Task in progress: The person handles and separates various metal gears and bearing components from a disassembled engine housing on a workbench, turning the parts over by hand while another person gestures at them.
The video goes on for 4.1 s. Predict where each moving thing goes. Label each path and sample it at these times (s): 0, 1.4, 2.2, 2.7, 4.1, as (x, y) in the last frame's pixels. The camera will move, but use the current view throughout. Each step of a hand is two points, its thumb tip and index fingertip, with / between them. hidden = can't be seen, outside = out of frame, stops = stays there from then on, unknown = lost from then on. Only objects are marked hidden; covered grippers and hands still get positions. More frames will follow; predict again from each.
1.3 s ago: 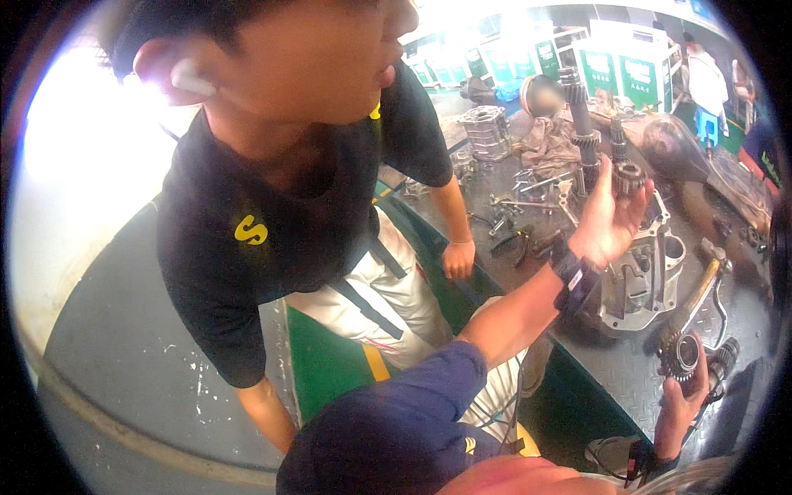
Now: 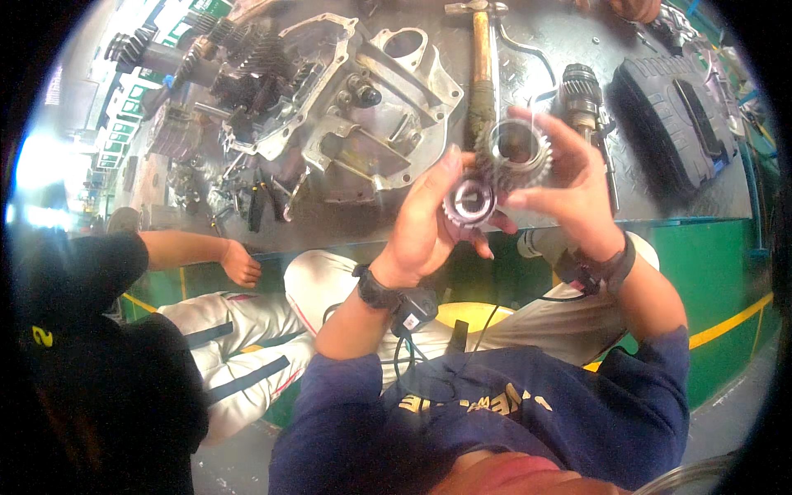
helical gear with collar: (514, 153) (449, 149) (449, 149) (453, 150) (472, 154)
splined synchronizer hub: (470, 200) (433, 200) (432, 200) (437, 199) hidden
steel shaft with gear: (584, 105) (584, 105) (593, 102) (626, 127) hidden
left hand: (431, 151)/(485, 162) (408, 148)/(449, 144) (409, 153)/(449, 148) (414, 154)/(454, 148) (468, 163)/(487, 157)
right hand: (509, 202)/(512, 111) (607, 129)/(618, 124) (594, 129)/(607, 127) (628, 151)/(640, 154) (577, 108)/(578, 100)

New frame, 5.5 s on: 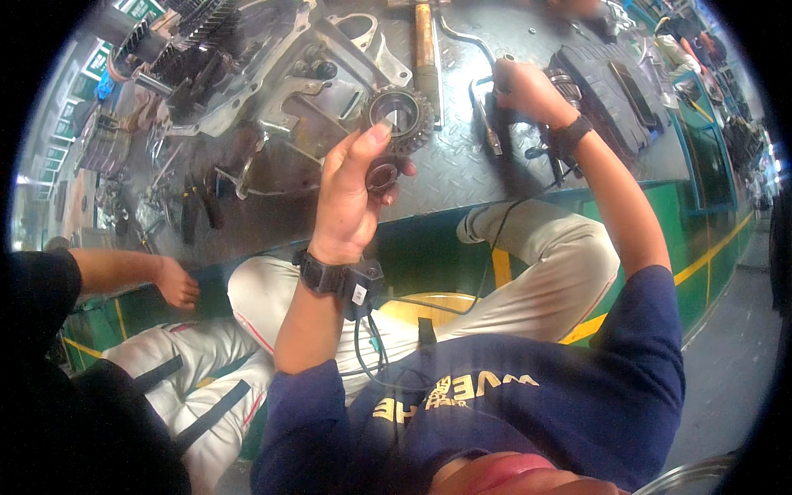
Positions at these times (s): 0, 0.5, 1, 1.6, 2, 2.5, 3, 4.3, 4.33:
helical gear with collar: (398, 118) (402, 115) (396, 114) (400, 116) (400, 115) (401, 116) (399, 115) (448, 157) (447, 158)
splined synchronizer hub: (382, 176) (384, 173) (380, 174) (386, 174) (386, 173) (386, 174) (382, 172) (381, 159) (382, 158)
round steel bearing: (504, 78) (507, 83) (512, 94) (510, 89) (509, 90) (507, 83) (508, 93) stops
left hand: (366, 125)/(399, 121) (369, 124)/(402, 117) (368, 122)/(397, 118) (375, 124)/(403, 119) (376, 123)/(401, 119) (377, 124)/(401, 121) (365, 121)/(399, 121) (340, 141)/(382, 104) (342, 140)/(380, 101)
right hand: (501, 94)/(500, 78) (509, 105)/(499, 81) (525, 89)/(513, 70) (515, 100)/(501, 81) (517, 102)/(506, 83) (509, 109)/(500, 80) (506, 85)/(498, 50) (443, 207)/(444, 107) (443, 209)/(443, 109)

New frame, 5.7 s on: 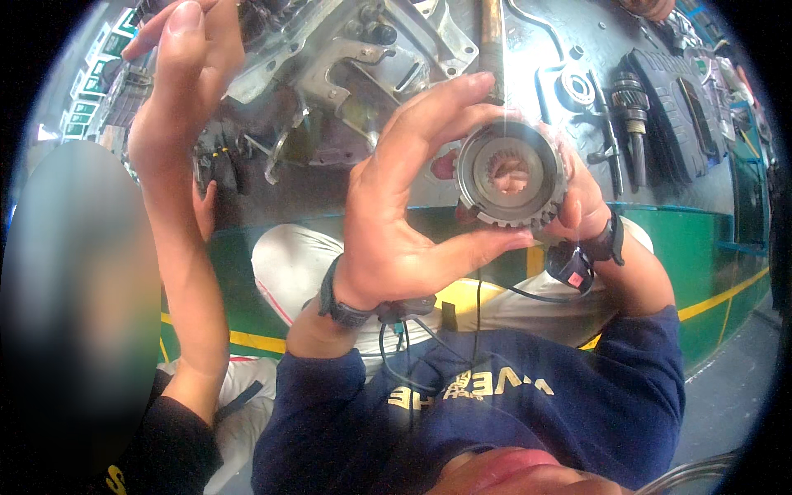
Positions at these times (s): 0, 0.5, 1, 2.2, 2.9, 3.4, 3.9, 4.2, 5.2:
helical gear with collar: (526, 170) (519, 179) (522, 190) (516, 164) (504, 171) (469, 127) (456, 112) (455, 112) (518, 138)
splined synchronizer hub: (509, 174) (504, 187) (510, 196) (482, 158) (488, 171) hidden hidden hidden (470, 159)
left hand: (505, 239)/(466, 77) (501, 249)/(491, 110) (506, 260)/(508, 122) (495, 226)/(460, 98) (512, 203)/(456, 101) (496, 196)/(437, 94) (487, 189)/(431, 77) (489, 189)/(440, 82) (526, 219)/(455, 88)
right hand: (569, 215)/(470, 122) (568, 226)/(470, 129) (576, 231)/(467, 140) (549, 202)/(465, 112) (487, 222)/(522, 96) (493, 223)/(549, 95) (477, 232)/(471, 128) (489, 227)/(488, 124) (523, 220)/(517, 58)

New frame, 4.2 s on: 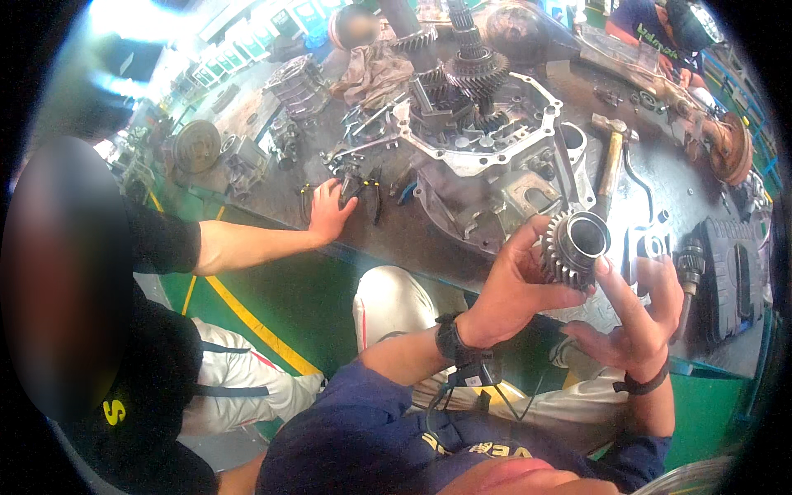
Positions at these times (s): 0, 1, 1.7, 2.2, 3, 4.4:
helical gear with collar: (575, 245) (606, 273) (598, 280) (617, 285) stops
splined synchronizer hub: hidden (575, 278) (590, 278) (585, 290) (592, 290) outside
left hand: (577, 301)/(573, 223) (592, 326)/(583, 231) (587, 315)/(592, 232) (576, 321)/(590, 246) (580, 327)/(586, 234) (480, 4)/outside
right hand: (570, 323)/(597, 259) (596, 318)/(621, 224) (636, 269)/(571, 262) (592, 328)/(614, 235) (604, 328)/(627, 231) (649, 300)/(603, 258)

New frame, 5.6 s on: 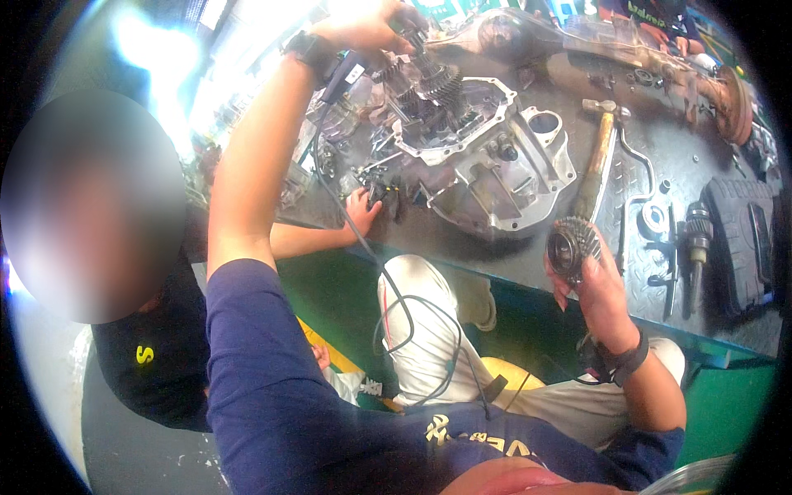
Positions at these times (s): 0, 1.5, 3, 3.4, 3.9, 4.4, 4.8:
helical gear with collar: (573, 247) (569, 247) (570, 244) (584, 218) (599, 210) (586, 224) (588, 223)
splined synchronizer hub: (408, 25) (415, 37) (399, 31) (437, 85) (468, 118) (405, 26) (402, 35)
left hand: (412, 49)/(420, 28) (412, 61)/(431, 35) (368, 41)/(402, 2) (389, 86)/(439, 49) (439, 123)/(464, 74) (403, 45)/(416, 21) (408, 44)/(420, 23)
right hand: (593, 255)/(559, 225) (588, 254)/(556, 227) (590, 249)/(559, 225) (617, 210)/(561, 202) (638, 203)/(574, 187) (621, 215)/(565, 203) (623, 216)/(567, 202)

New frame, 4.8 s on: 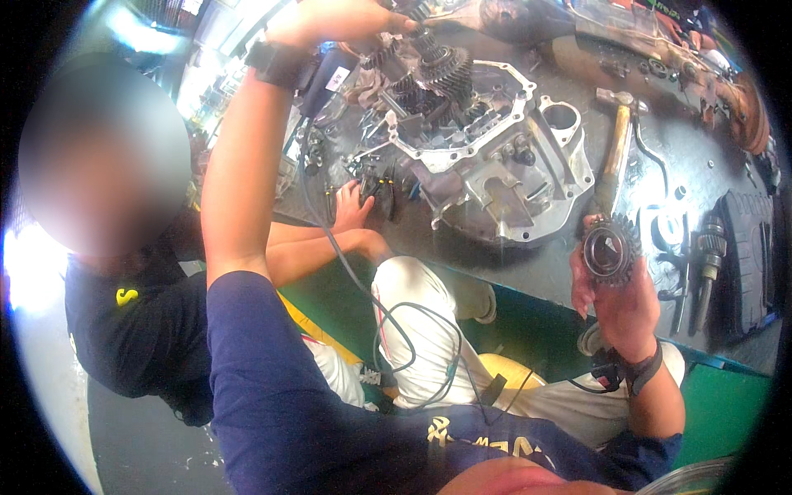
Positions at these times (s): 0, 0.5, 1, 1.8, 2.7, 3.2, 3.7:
helical gear with collar: (610, 249) (608, 249) (605, 256) hidden (595, 264) stops
splined synchronizer hub: (398, 12) (382, 9) (415, 15) (458, 36) (412, 8) (404, 6) (403, 6)
left hand: (407, 23)/outside outside (422, 43)/(410, 36) (457, 47)/(449, 23) (429, 24)/outside (405, 32)/(407, 8) (405, 33)/(409, 1)

